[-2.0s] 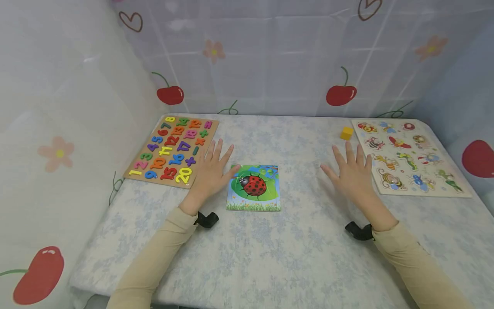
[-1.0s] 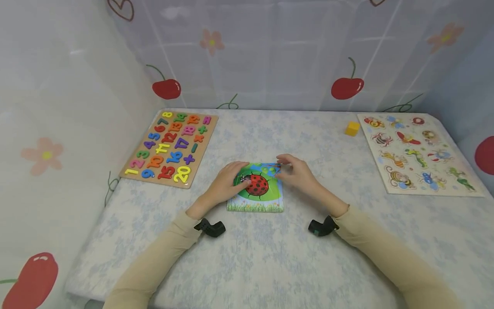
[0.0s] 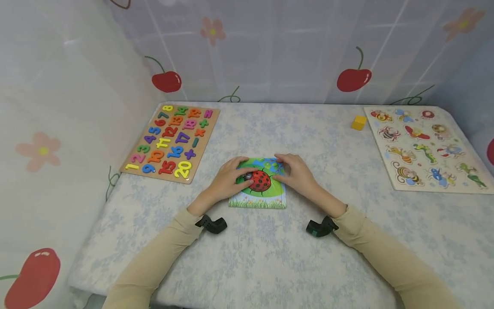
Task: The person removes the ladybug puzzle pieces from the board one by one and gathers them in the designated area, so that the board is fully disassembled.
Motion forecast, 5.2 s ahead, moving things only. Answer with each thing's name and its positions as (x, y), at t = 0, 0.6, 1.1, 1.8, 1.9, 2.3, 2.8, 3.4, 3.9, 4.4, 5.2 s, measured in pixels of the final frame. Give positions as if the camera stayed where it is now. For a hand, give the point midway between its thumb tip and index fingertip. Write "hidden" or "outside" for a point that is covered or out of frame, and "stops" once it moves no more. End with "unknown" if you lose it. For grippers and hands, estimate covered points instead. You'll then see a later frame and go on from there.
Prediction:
blue and green corner puzzle piece: (272, 167) (274, 166) (276, 164) (354, 163) (357, 165) stops
blue, green and red edge puzzle piece: (259, 167) (259, 167) (259, 167) (259, 167) (259, 167) (259, 167) (259, 167) (258, 167) (258, 166) (257, 166) (306, 154)
right hand: (276, 166) (273, 165) (283, 156) (360, 156) (364, 158) (364, 158) (296, 159) (269, 165) (267, 165) (268, 163) (320, 150)

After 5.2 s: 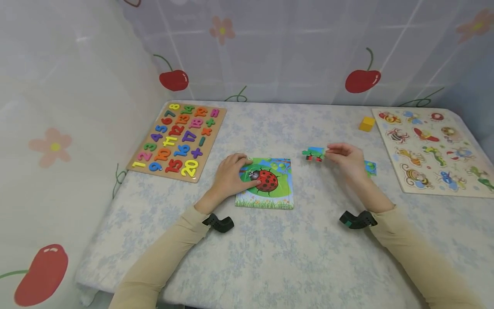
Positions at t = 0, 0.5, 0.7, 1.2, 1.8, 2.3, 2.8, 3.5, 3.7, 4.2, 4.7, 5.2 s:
blue, green and red edge puzzle piece: (314, 154) (340, 163) stops
green corner puzzle piece with ladybug eye: (249, 170) (249, 170) (249, 170) (249, 170) (248, 166) (249, 166) (269, 156) (311, 160) stops
right hand: (327, 151) (354, 157) (355, 157) (300, 158) (258, 161) (255, 160) (274, 150) (318, 155) (319, 155) (292, 172) (286, 181) (284, 182)

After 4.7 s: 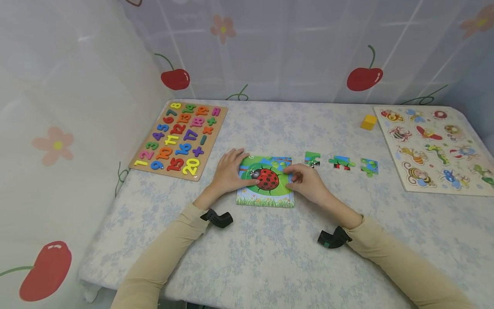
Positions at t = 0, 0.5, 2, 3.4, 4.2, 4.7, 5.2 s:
red and lime green edge puzzle piece: (279, 180) (279, 180) (280, 178) (370, 192) stops
right hand: (287, 179) (285, 180) (286, 178) (378, 182) (272, 178) (268, 181) (272, 173)

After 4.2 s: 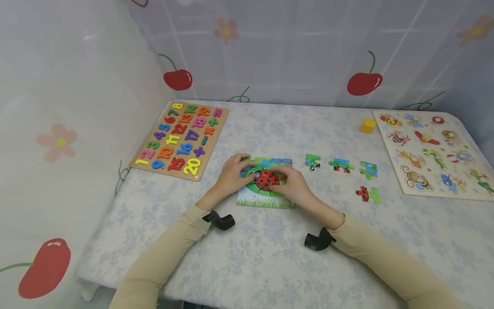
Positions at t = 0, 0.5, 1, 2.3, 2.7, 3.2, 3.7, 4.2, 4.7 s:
red black-spotted puzzle piece: (266, 181) (266, 181) (268, 179) (345, 187) stops
left hand: (259, 171) (259, 171) (259, 171) (259, 171) (259, 171) (254, 163) (253, 164) (253, 163) (257, 175)
right hand: (272, 179) (269, 182) (273, 174) (354, 179) (346, 172) (276, 178) (256, 179) (254, 180) (258, 176)

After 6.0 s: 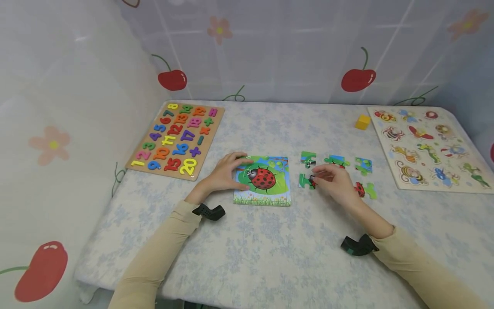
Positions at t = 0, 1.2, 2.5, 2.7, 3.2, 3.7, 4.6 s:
lime and white grassy corner puzzle piece: (279, 195) (279, 194) (370, 217) (370, 217) (369, 217) (369, 217) hidden
green and white grassy edge puzzle piece: (262, 195) (262, 195) (262, 195) (262, 195) (262, 195) (262, 193) (314, 196)
right hand: (314, 176) (283, 190) (371, 206) (343, 199) (270, 194) (266, 195) (322, 191)

